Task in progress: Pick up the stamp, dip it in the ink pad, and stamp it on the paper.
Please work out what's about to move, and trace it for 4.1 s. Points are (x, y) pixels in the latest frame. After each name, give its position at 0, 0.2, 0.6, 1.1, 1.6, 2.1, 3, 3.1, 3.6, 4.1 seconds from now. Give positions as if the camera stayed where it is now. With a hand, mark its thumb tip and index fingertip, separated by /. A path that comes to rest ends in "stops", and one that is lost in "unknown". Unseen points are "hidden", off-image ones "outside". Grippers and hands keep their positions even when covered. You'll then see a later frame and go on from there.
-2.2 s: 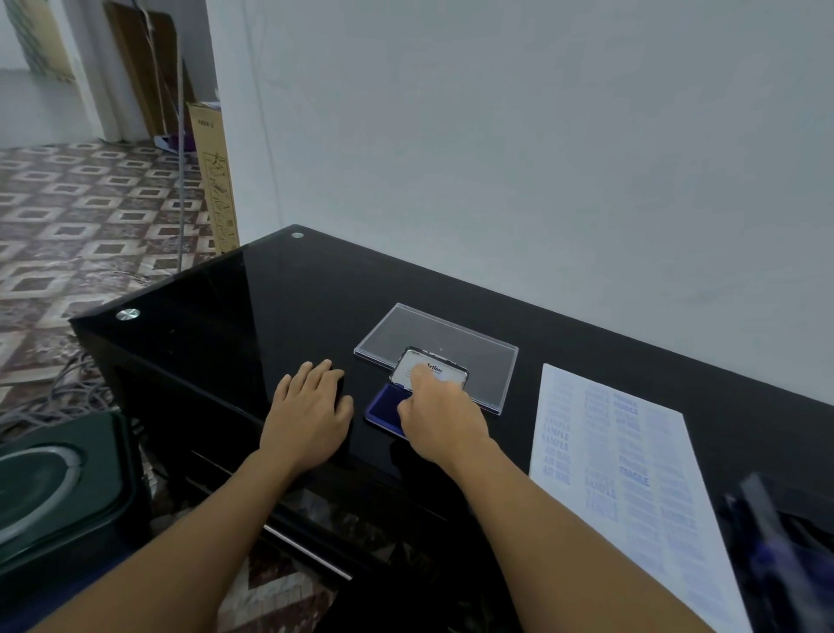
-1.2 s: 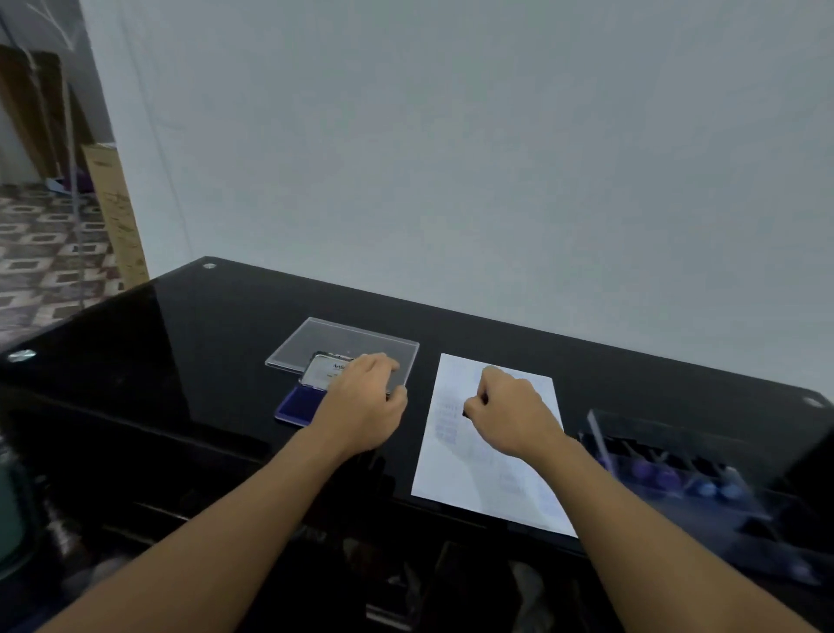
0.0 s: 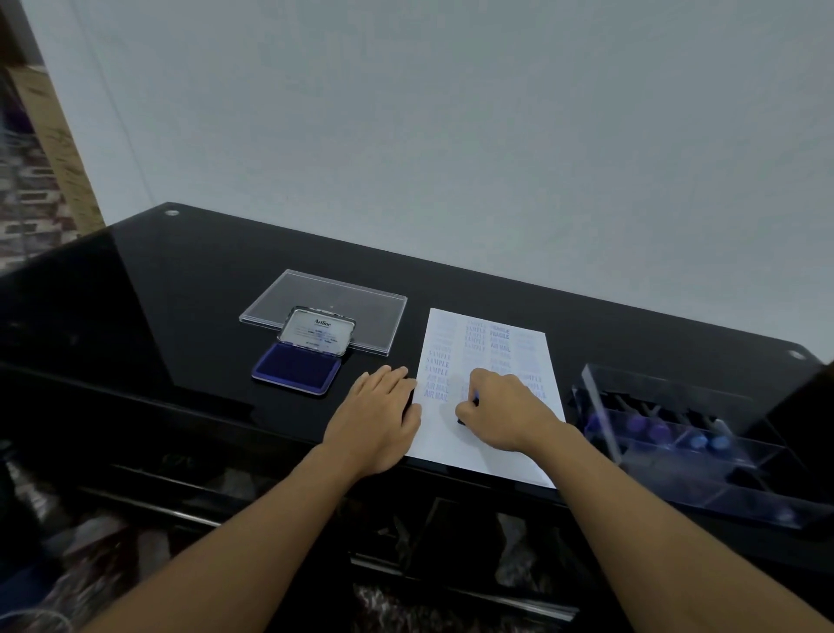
small stamp with blue handle and black base: (468, 412) hidden hidden hidden hidden (495, 353) (493, 364) (484, 360) (349, 343) (287, 343)
left hand: (414, 400)/(416, 376) (414, 400)/(415, 375) (416, 400)/(415, 374) (415, 401)/(414, 375) (414, 400)/(415, 375) (411, 399)/(415, 376) (403, 395)/(406, 368) (394, 386)/(397, 361) (246, 341)/(244, 325) (227, 353)/(220, 333)
right hand: (464, 401)/(476, 407) (467, 399)/(478, 407) (468, 397)/(477, 403) (472, 400)/(478, 405) (471, 397)/(478, 404) (499, 338)/(509, 349) (498, 347)/(506, 357) (487, 345)/(496, 354) (344, 338)/(354, 345) (283, 337)/(293, 336)

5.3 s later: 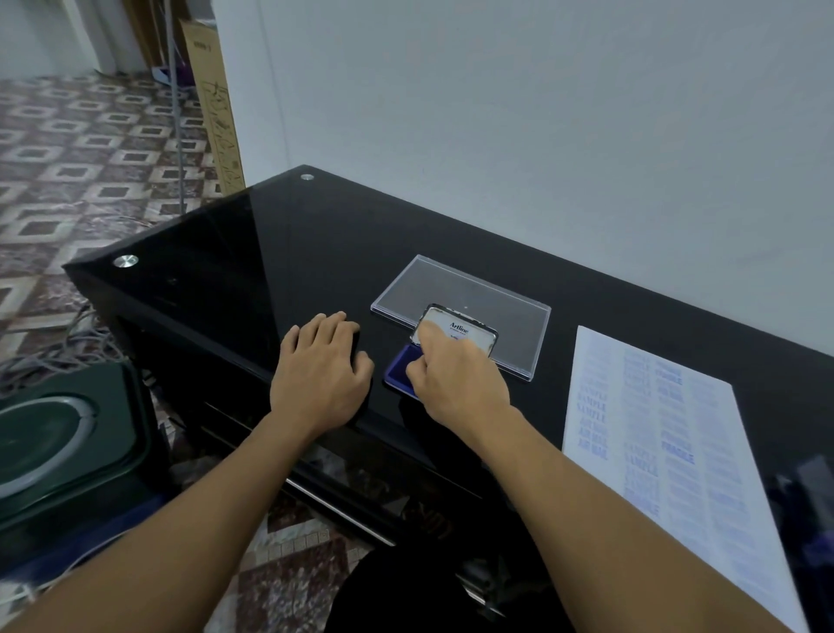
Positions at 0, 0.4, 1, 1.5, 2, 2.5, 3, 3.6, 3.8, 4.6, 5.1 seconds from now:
small stamp with blue handle and black base: hidden hidden (510, 371) (659, 476) (653, 500) (645, 508) hidden hidden hidden (670, 479) (701, 463)
left hand: (361, 350)/(353, 324) (361, 350)/(354, 323) (424, 350)/(421, 328) (569, 436)/(563, 402) (558, 448)/(550, 409) (557, 447)/(548, 410) (565, 453)/(549, 409) stops
right hand: (422, 358)/(427, 355) (421, 350)/(427, 349) (506, 357)/(518, 368) (660, 454)/(677, 471) (653, 486)/(674, 497) (651, 486)/(674, 508) (654, 490)/(666, 500) (650, 488)/(659, 496) (650, 483)/(656, 489) (685, 461)/(701, 480) (716, 443)/(735, 465)

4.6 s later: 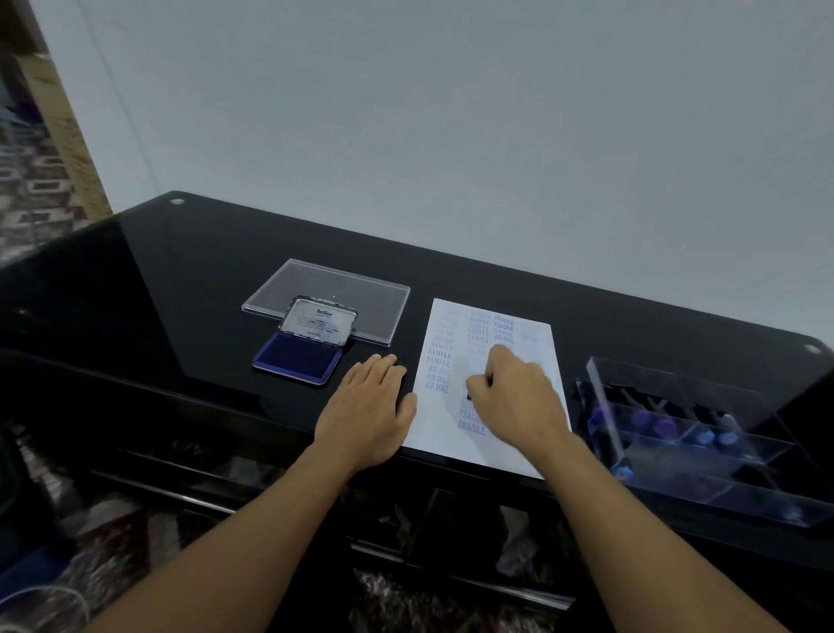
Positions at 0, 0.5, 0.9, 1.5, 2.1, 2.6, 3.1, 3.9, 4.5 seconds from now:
small stamp with blue handle and black base: (477, 389) (491, 371) (499, 377) (653, 420) hidden hidden hidden hidden hidden
small stamp with blue handle and black base: (792, 513) (792, 513) (792, 513) (792, 513) (792, 513) (792, 513) hidden hidden (772, 443)
left hand: (411, 390)/(403, 361) (408, 390)/(403, 363) (409, 390)/(404, 365) (518, 388)/(512, 364) (624, 418)/(616, 390) (625, 422)/(615, 387) (665, 417)/(652, 386) (720, 450)/(698, 432) (702, 405)/(688, 379)
right hand: (485, 374)/(496, 384) (500, 354)/(510, 366) (507, 364)/(517, 377) (641, 413)/(655, 425) (666, 432)/(681, 438) (655, 425)/(672, 430) (721, 424)/(731, 438) (763, 468)/(764, 474) (777, 447)/(791, 448)

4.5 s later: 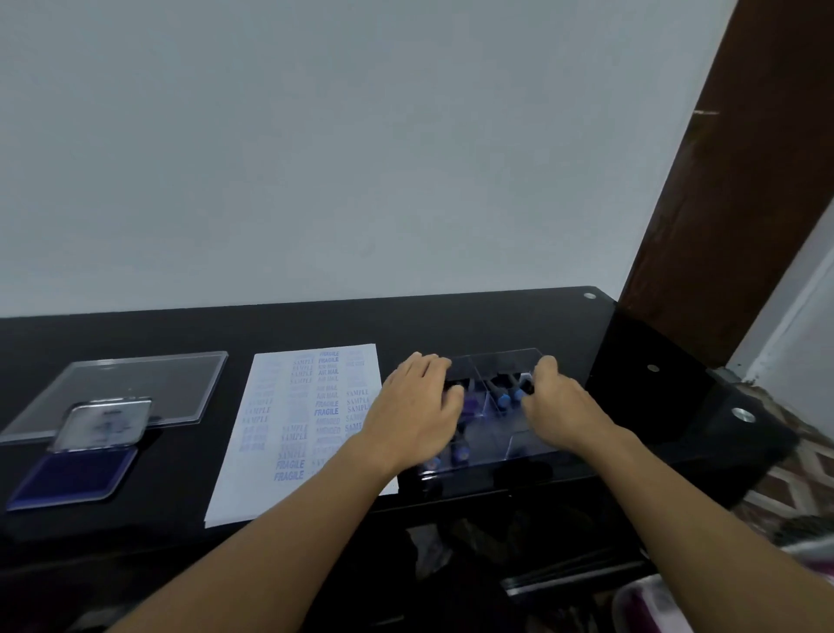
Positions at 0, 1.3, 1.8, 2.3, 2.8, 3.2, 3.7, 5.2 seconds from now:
small stamp with blue handle and black base: (528, 389) (133, 424) (16, 449) hidden hidden hidden hidden (236, 444)
left hand: (455, 381)/(451, 361) outside outside outside outside outside outside (197, 470)/(204, 439)
right hand: (530, 392)/(539, 389) (127, 420)/(140, 425) (16, 452)/(32, 447) (7, 453)/(30, 449) (25, 456)/(31, 448) (29, 453)/(35, 445) (22, 455)/(36, 452) (231, 433)/(245, 436)

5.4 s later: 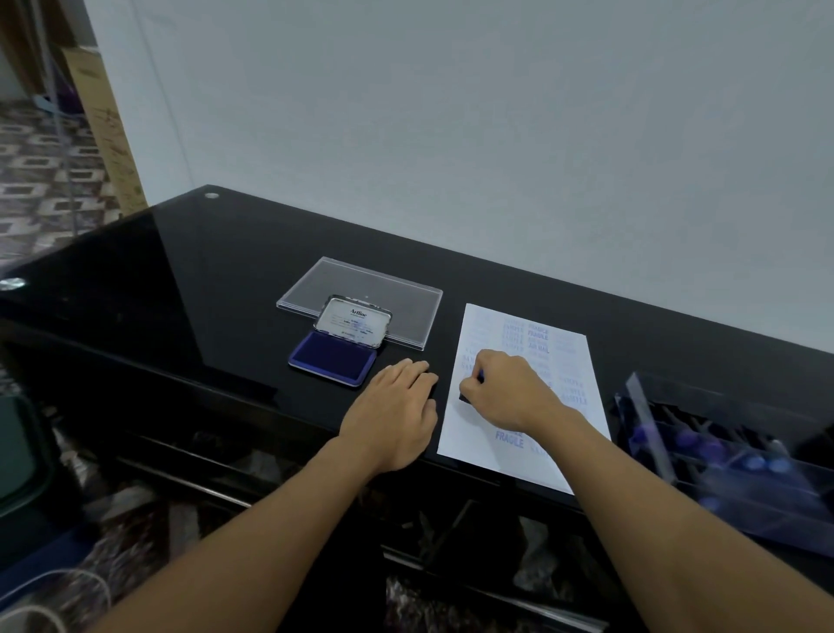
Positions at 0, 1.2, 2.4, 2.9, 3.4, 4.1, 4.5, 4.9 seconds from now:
small stamp with blue handle and black base: (470, 390) hidden (501, 359) (423, 354) (340, 333) hidden hidden hidden
left hand: (431, 398)/(434, 372) (431, 399)/(435, 369) (432, 396)/(435, 369) (339, 356)/(341, 341) (274, 337)/(267, 315) stops
right hand: (468, 378)/(478, 385) (471, 379)/(475, 384) (503, 340)/(513, 354) (415, 348)/(425, 356) (335, 331)/(343, 333) stops

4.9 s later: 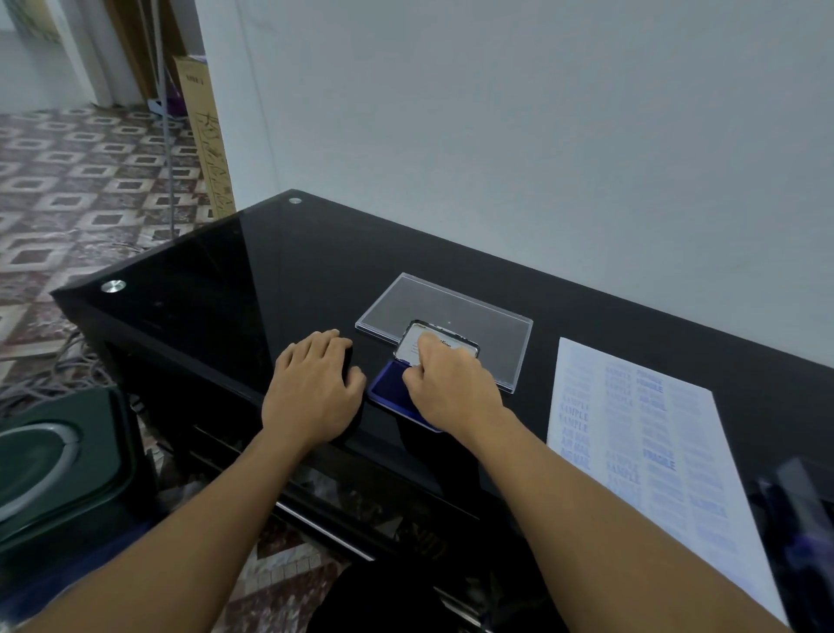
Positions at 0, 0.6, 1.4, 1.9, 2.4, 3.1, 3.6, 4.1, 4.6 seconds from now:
small stamp with blue handle and black base: hidden (437, 380) (601, 454) (583, 475) hidden hidden hidden (621, 429) (630, 434)
left hand: (355, 364)/(347, 338) (350, 353)/(343, 336) (514, 426)/(511, 399) (526, 475)/(524, 436) (533, 479)/(522, 438) (532, 482)/(518, 441) (532, 481)/(521, 439) stops
right hand: (415, 364)/(421, 368) (433, 372)/(440, 381) (598, 437)/(611, 452) (583, 456)/(599, 473) (585, 460)/(598, 472) (583, 457)/(593, 468) (577, 452)/(586, 462) (625, 410)/(640, 429) (633, 413)/(649, 434)

